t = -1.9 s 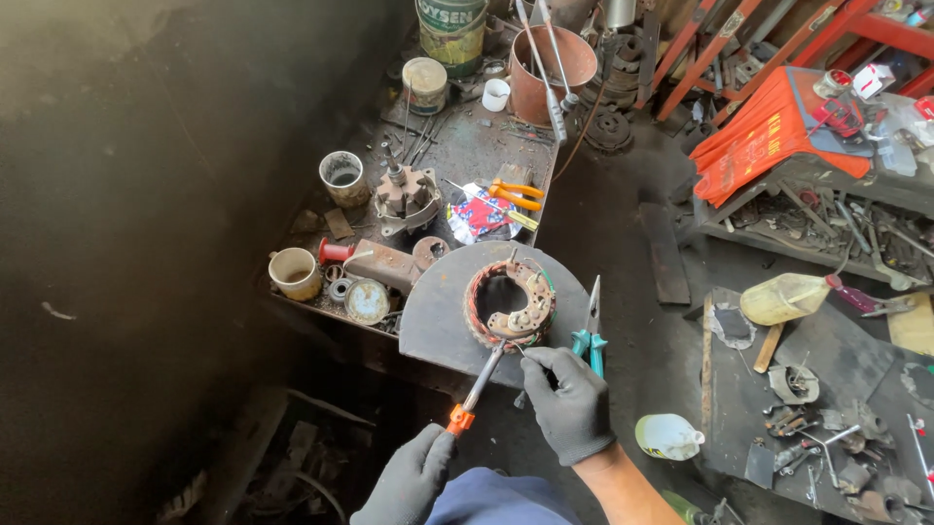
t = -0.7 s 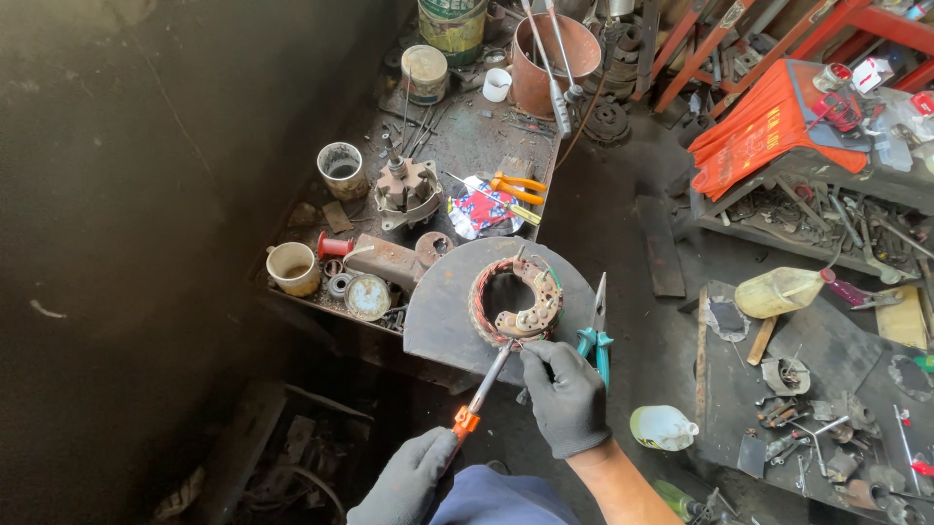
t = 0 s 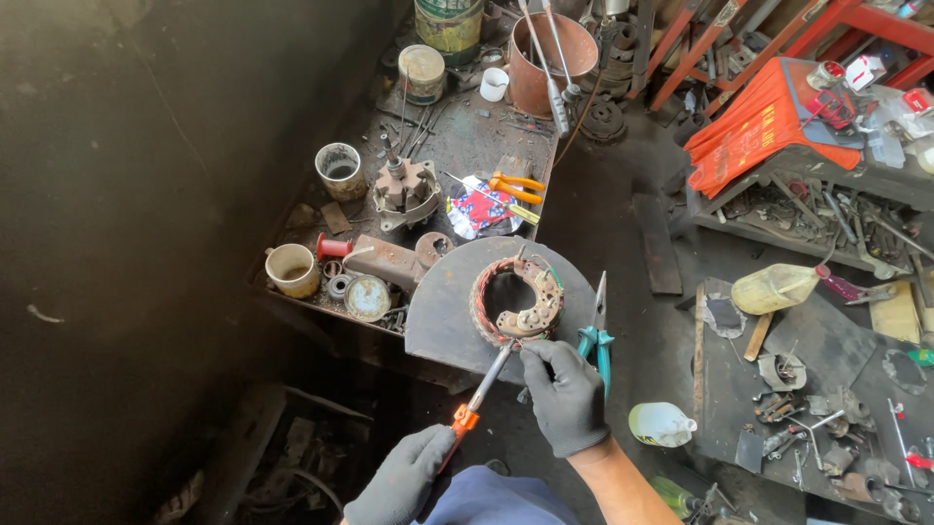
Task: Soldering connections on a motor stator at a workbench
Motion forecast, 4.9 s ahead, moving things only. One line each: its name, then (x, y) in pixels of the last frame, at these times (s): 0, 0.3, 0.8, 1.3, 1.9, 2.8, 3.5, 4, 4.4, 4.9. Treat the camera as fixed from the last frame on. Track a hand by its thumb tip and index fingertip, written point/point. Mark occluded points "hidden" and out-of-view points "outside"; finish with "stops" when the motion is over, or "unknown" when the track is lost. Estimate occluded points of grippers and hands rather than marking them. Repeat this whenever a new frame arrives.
orange-handled soldering iron: (467, 416) (466, 415) (462, 414) (458, 410) (458, 412) (456, 411) (295, 337) (382, 257) (404, 245) (424, 240)
piece of solder wire: (520, 346) (521, 344) (542, 362) (545, 362) (548, 358) (552, 358) (521, 414) (502, 450) (514, 454) (522, 454)
left hand: (457, 433)/(434, 460) (461, 431)/(434, 462) (454, 434)/(440, 459) (450, 434)/(433, 448) (448, 436)/(436, 448) (448, 436)/(437, 448) (296, 369)/(290, 357) (347, 272)/(352, 270) (379, 253)/(377, 256) (401, 239)/(400, 246)
right hand: (529, 352)/(525, 351) (530, 352)/(526, 352) (555, 375)/(553, 368) (557, 374)/(555, 367) (560, 371)/(558, 365) (566, 371)/(562, 361) (567, 416)/(560, 405) (515, 460)/(512, 448) (528, 463)/(523, 455) (532, 462)/(530, 453)

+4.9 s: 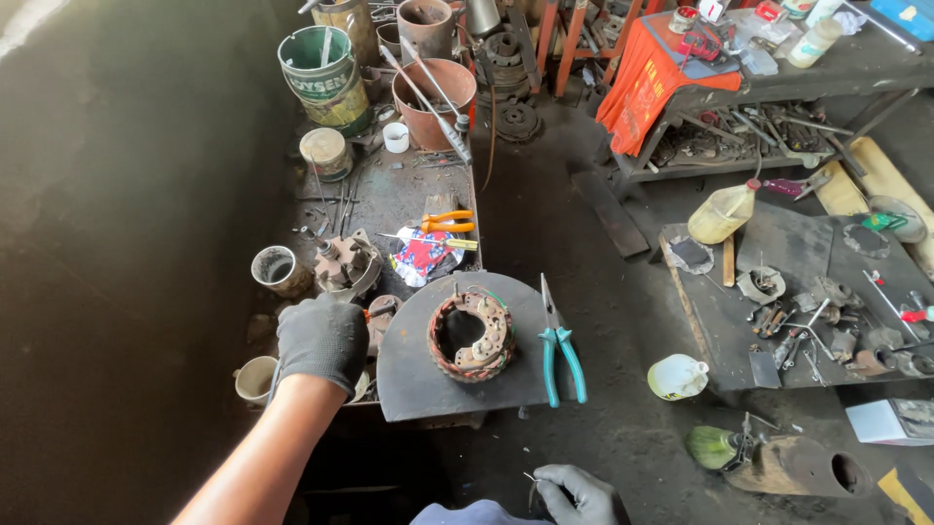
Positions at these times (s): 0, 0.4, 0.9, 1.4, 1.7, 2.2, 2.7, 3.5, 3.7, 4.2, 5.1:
orange-handled soldering iron: (366, 315) (298, 357) outside outside (354, 515) (361, 505) (361, 501) (355, 503) (351, 504) stops
piece of solder wire: (530, 477) (524, 477) (368, 493) (404, 427) (418, 440) (430, 433) (430, 427) (418, 433) (417, 434) (412, 437) (405, 441)
left hand: (344, 324)/(347, 328) (276, 384)/(276, 383) outside outside outside outside/(359, 519) (360, 524)/(358, 515) outside/(353, 516) outside/(348, 516) outside/(335, 514) outside/(336, 517)
right hand: (542, 481)/(537, 473) (542, 480)/(530, 473) (385, 486)/(375, 491) (421, 428)/(413, 434) (439, 447)/(432, 437) (450, 439)/(444, 430) (449, 432)/(443, 424) (436, 436)/(427, 428) (434, 439)/(425, 431) (432, 443)/(423, 435) (424, 444)/(415, 436)

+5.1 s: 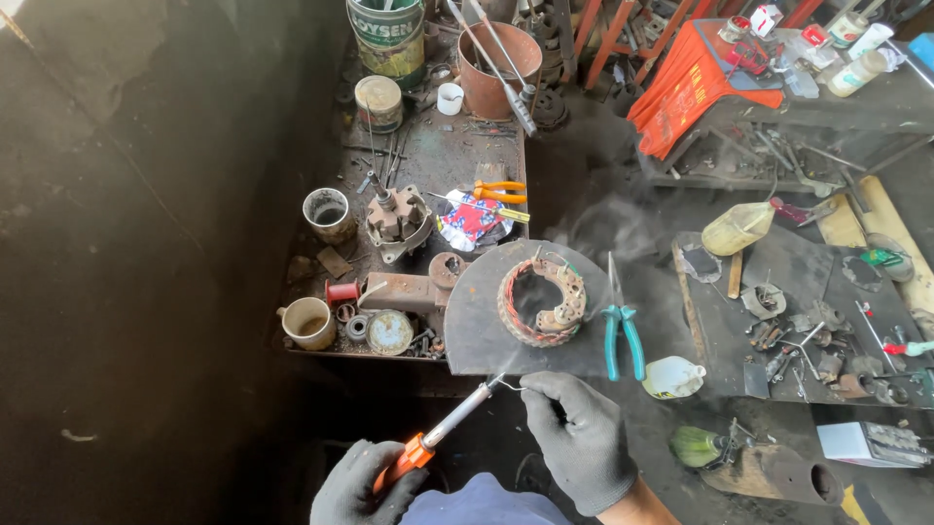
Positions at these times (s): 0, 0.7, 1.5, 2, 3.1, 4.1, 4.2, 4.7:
orange-handled soldering iron: (420, 449) (421, 448) (421, 446) (412, 440) (424, 413) (425, 368) (436, 368) (450, 353)
piece of solder wire: (512, 386) (514, 386) (511, 384) (524, 380) (441, 393) (460, 352) (470, 347) (475, 331)
teal-handled long-nose pliers: (619, 312) (619, 312) (619, 312) (619, 312) (619, 312) (616, 310) (624, 307) (595, 289)
left hand: (420, 474)/(412, 456) (422, 475)/(412, 456) (423, 471)/(413, 456) (416, 463)/(408, 447) (441, 429)/(453, 412) (456, 371)/(461, 375) (467, 370)/(469, 374) (482, 354)/(485, 363)
right hand: (531, 392)/(523, 383) (535, 391)/(528, 382) (531, 387)/(525, 380) (545, 387)/(540, 377) (454, 403)/(454, 402) (615, 352)/(631, 300) (626, 346)/(636, 301) (594, 330)/(600, 272)

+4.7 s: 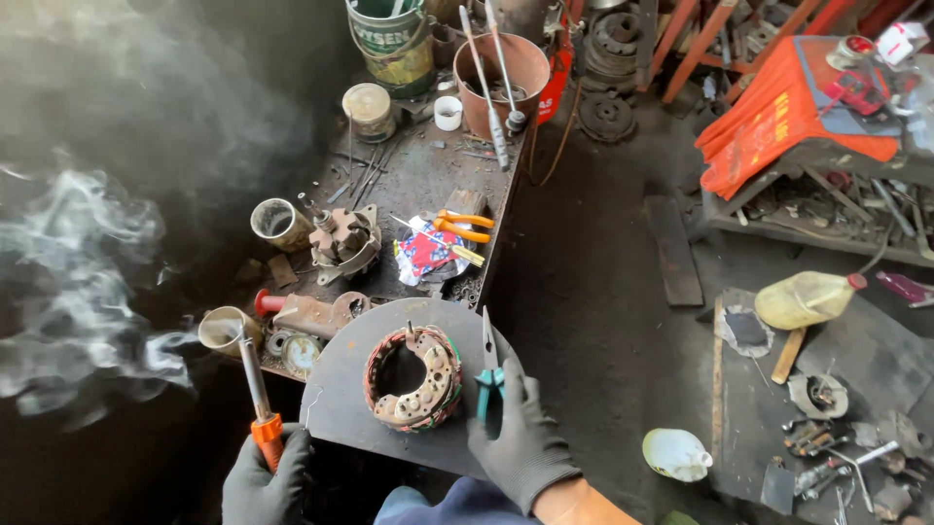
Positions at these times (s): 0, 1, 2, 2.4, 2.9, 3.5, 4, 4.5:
orange-handled soldering iron: (266, 427) (324, 432) (332, 423) (331, 421) (283, 513) outside outside outside
piece of solder wire: (311, 405) hidden hidden hidden (313, 500) outside hidden hidden
orange-handled cutting pliers: (458, 225) (458, 225) (502, 205) (635, 354) outside outside outside outside
left hand: (304, 435)/(310, 444) (341, 442)/(322, 437) (347, 439)/(328, 440) (343, 440)/(328, 436) outside/(293, 517) outside outside outside
right hand: (473, 425)/(508, 356) (518, 312)/(516, 302) (501, 206)/(498, 204) (639, 372)/(632, 346) outside outside outside outside

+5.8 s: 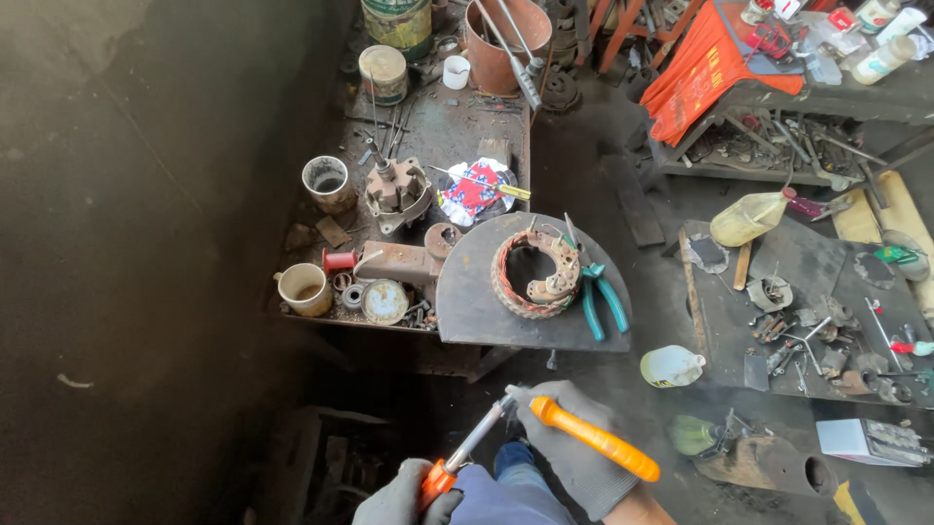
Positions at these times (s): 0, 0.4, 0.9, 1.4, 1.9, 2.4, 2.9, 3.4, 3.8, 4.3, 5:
orange-handled soldering iron: (442, 475) (446, 480) (448, 485) (451, 488) (449, 496) (450, 494) (451, 482) (447, 475) (445, 470) stops
piece of solder wire: hidden hidden hidden hidden hidden hidden hidden (454, 445) (436, 430) (424, 427) (418, 427)
orange-handled cutting pliers: (581, 430) (577, 436) (578, 438) (579, 440) (580, 442) (581, 441) (589, 437) (587, 441) (606, 434) (587, 453) (583, 451)
left hand: (458, 496)/(432, 475) (455, 500)/(449, 487) (453, 501)/(459, 512) (454, 500)/(462, 518) (451, 502)/(465, 522) (454, 504)/(465, 521) (455, 503)/(457, 499) (463, 496)/(436, 478) (457, 494)/(430, 469) (428, 510)/(423, 467) (425, 496)/(422, 483)

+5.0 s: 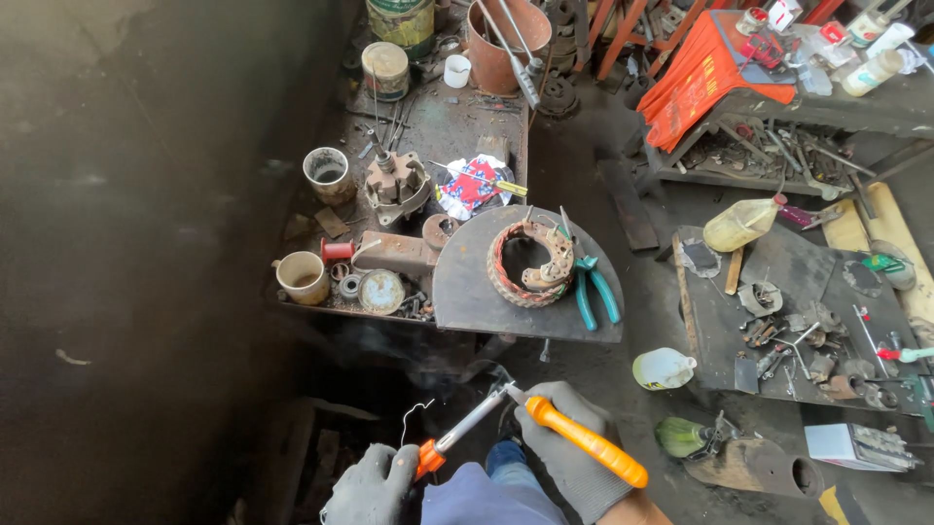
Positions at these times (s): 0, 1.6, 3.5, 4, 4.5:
orange-handled soldering iron: (432, 455) (449, 491) hidden (446, 490) (441, 495)
left hand: (417, 479)/(415, 467) (446, 491)/outside unknown

